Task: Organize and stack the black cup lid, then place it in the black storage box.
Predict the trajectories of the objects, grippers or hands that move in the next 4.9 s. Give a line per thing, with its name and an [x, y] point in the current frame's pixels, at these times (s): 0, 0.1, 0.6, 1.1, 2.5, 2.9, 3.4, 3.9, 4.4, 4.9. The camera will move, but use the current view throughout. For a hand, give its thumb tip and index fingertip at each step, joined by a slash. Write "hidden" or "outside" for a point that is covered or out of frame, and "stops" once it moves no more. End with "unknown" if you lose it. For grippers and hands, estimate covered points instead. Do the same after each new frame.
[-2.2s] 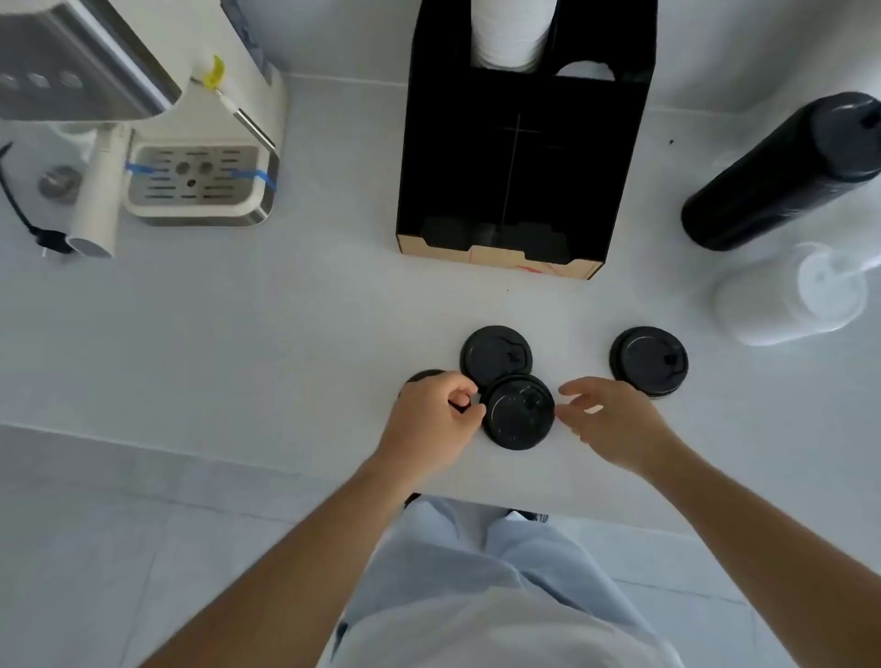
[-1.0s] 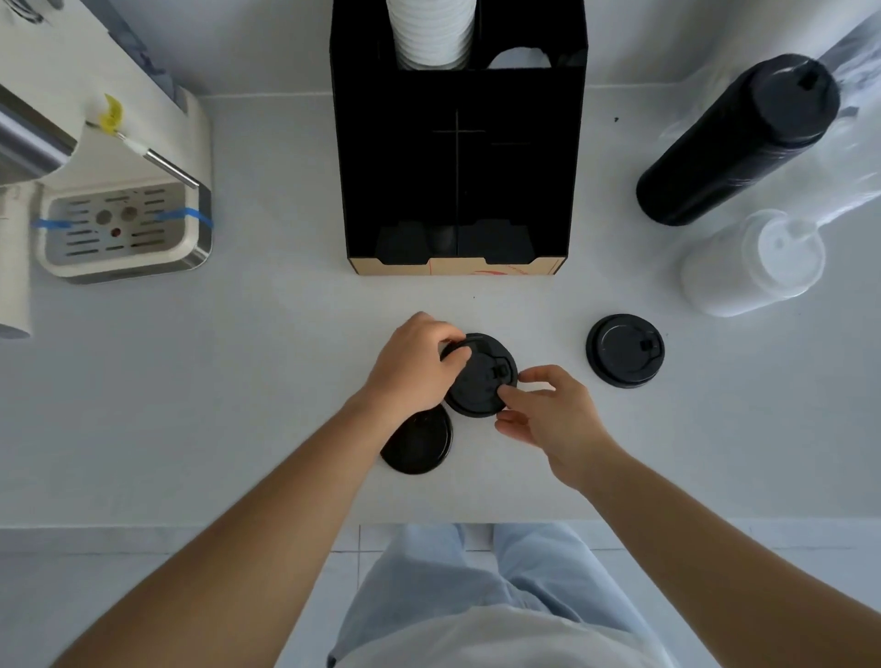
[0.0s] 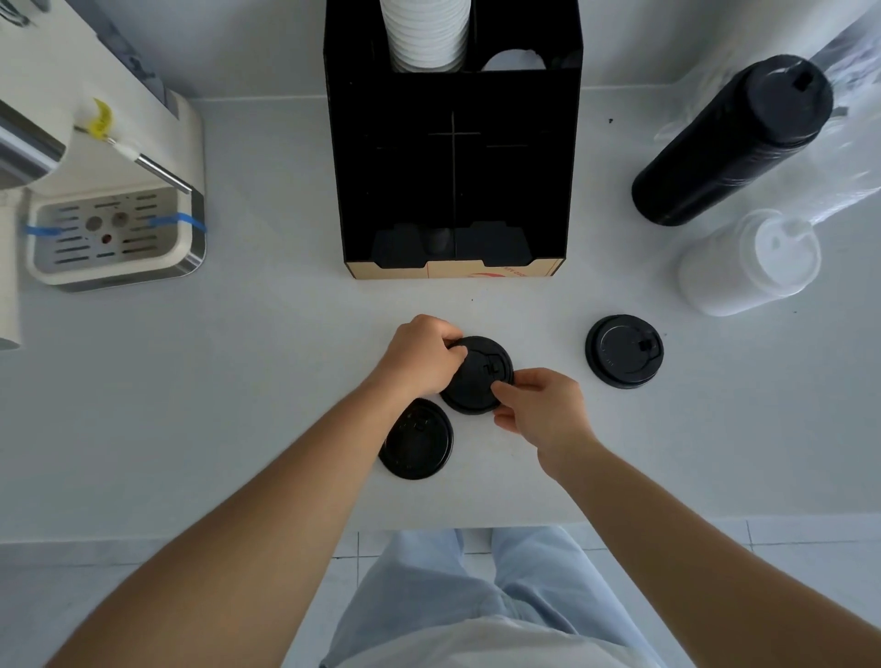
black cup lid: [476, 375] [475, 370] [421, 398] [410, 441] [553, 376] [641, 355] [642, 349] [638, 350] [632, 356] [612, 317]
left hand: [462, 345]/[463, 333] [459, 344]/[458, 328] [394, 388]/[389, 374] [384, 426]/[386, 412] [524, 365]/[523, 358] [618, 324]/[612, 328] [635, 316]/[628, 305] [621, 321]/[609, 336] [613, 328]/[606, 320] [570, 310]/[557, 295]
right hand: [496, 383]/[503, 380] [497, 378]/[505, 373] [448, 389]/[451, 375] [437, 430]/[441, 419] [581, 363]/[581, 354] [656, 373]/[657, 368] [654, 370]/[656, 371] [646, 370]/[648, 381] [647, 372]/[647, 377] [641, 316]/[642, 308]

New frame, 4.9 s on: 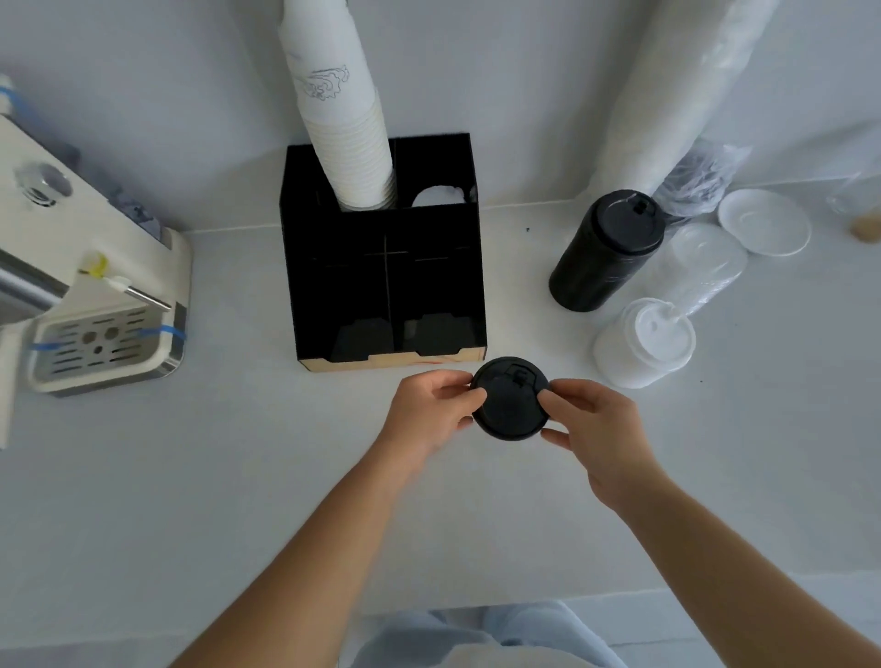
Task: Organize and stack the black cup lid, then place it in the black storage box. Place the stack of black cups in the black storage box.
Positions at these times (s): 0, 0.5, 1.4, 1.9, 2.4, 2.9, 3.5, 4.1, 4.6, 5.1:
black cup lid: [509, 398] [458, 349] [438, 308] [442, 317] stops
left hand: [481, 393]/[475, 380] [423, 348]/[412, 332] [408, 306]/[426, 318] [394, 273]/[417, 300] [393, 265]/[416, 297] [380, 268]/[407, 306] [343, 285]/[393, 304] [440, 253]/[486, 276] [569, 221]/[559, 235] [588, 209]/[558, 243]
right hand: [540, 395]/[542, 388] [488, 342]/[485, 330] [445, 318]/[442, 323] [437, 313]/[448, 320] [433, 317]/[440, 318] [438, 311]/[443, 325] [543, 298]/[527, 301] [743, 272]/[709, 272] [700, 212]/[683, 208] [628, 216]/[621, 209]

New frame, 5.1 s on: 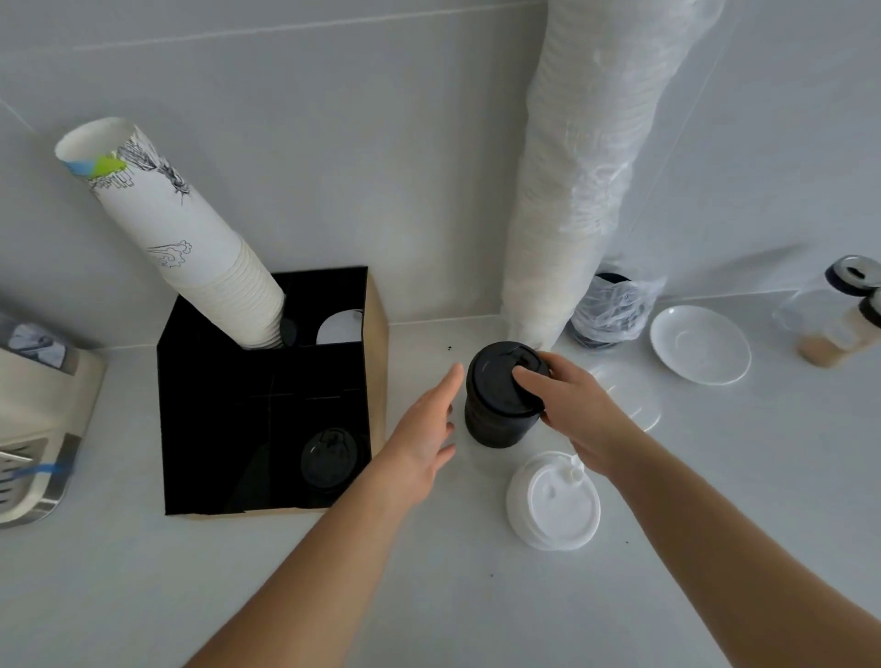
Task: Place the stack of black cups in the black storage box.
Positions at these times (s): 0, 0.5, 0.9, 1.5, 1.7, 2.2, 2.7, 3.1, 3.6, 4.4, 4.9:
tall stack of black lids: [504, 394] [496, 387] [495, 383] [499, 387] [499, 386] [497, 389] [454, 411] [368, 428] [301, 418] [314, 419] [312, 424]
left hand: [465, 364]/[456, 381] [447, 374]/[462, 402] [448, 366]/[466, 395] [442, 376]/[473, 404] [442, 378]/[474, 407] [432, 386]/[461, 413] [373, 424]/[410, 447] [273, 465]/[330, 473] [219, 478]/[279, 477] [253, 455]/[292, 468] [257, 440]/[290, 458]
right hand: [513, 369]/[510, 357] [504, 360]/[500, 358] [504, 357]/[497, 356] [508, 358]/[497, 359] [511, 357]/[499, 359] [511, 359]/[496, 361] [459, 392]/[443, 391] [352, 410]/[342, 413] [261, 393]/[260, 399] [282, 387]/[300, 390] [280, 390]/[299, 392]

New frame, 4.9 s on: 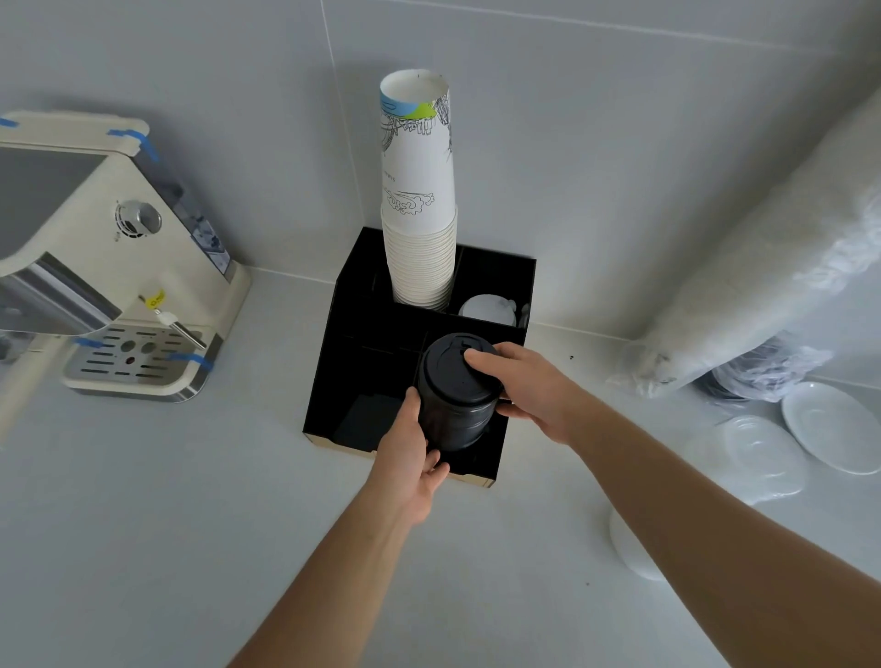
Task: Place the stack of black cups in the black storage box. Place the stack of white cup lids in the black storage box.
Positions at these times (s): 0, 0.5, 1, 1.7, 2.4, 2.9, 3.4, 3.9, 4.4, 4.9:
stack of white lids: [632, 545] [632, 545] [632, 545] [632, 545] [632, 545] [632, 545] [639, 522] [633, 521] [637, 523] [655, 489]
left hand: [421, 390]/[425, 416] [452, 380]/[442, 373] [452, 379]/[445, 371] [459, 374]/[442, 367] [481, 450]/[483, 444] [619, 483]/[614, 481] [701, 522]/[671, 497] [676, 506]/[659, 496] [681, 518]/[677, 516] [710, 511]/[694, 494]
right hand: [464, 352]/[466, 359] [463, 358]/[461, 357] [476, 360]/[466, 358] [498, 368]/[492, 371] [659, 426]/[643, 413] [817, 507]/[801, 491] [757, 544]/[726, 518] [717, 541]/[716, 528] [714, 546]/[711, 530] [737, 516]/[722, 492]

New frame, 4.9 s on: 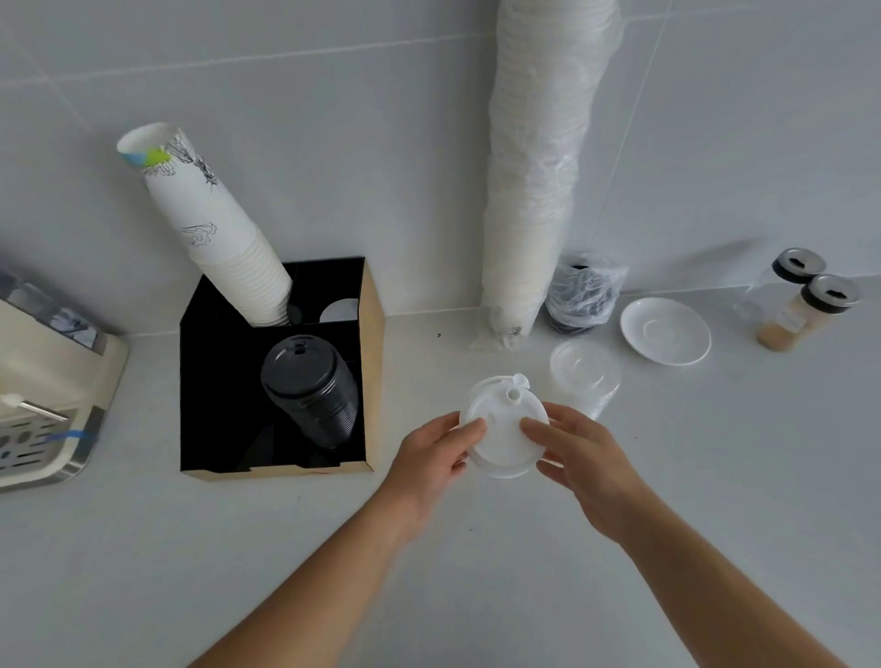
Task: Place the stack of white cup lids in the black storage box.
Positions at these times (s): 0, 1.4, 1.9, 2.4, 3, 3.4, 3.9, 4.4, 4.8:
stack of white lids: [504, 426] [283, 236] [318, 259] [329, 269] [327, 274] stops
left hand: [487, 422]/[494, 414] [222, 206]/[237, 221] [285, 247]/[287, 256] [297, 254]/[301, 273] [295, 259]/[303, 277] [291, 258]/[301, 274] [296, 259]/[313, 277] [298, 265]/[312, 266] [295, 265]/[303, 258]
right hand: [522, 421]/[518, 406] [281, 218]/[291, 219] [310, 239]/[327, 246] [326, 253]/[343, 256] [322, 255]/[338, 260] stops

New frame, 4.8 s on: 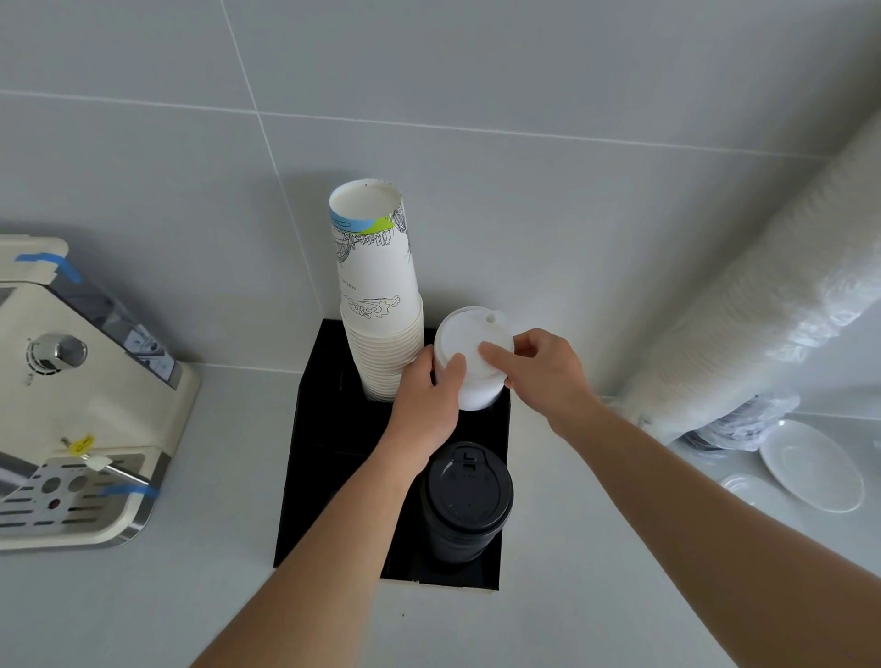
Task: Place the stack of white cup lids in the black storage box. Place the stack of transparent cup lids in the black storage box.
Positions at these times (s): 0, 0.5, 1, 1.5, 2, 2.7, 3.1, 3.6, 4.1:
left hand: [462, 352]/[466, 341] [464, 360]/[466, 367] [465, 361]/[450, 365] [463, 357]/[449, 342] [472, 381]/[453, 381] [488, 398]/[473, 362] [549, 466]/[557, 461] [664, 560]/[672, 561] [720, 532]/[711, 528]
right hand: [483, 342]/[500, 349] [482, 348]/[503, 359] [486, 349]/[503, 358] [492, 348]/[498, 343] [495, 361]/[493, 349] [553, 371]/[552, 355] [709, 466]/[683, 461] outside [844, 553]/[827, 534]

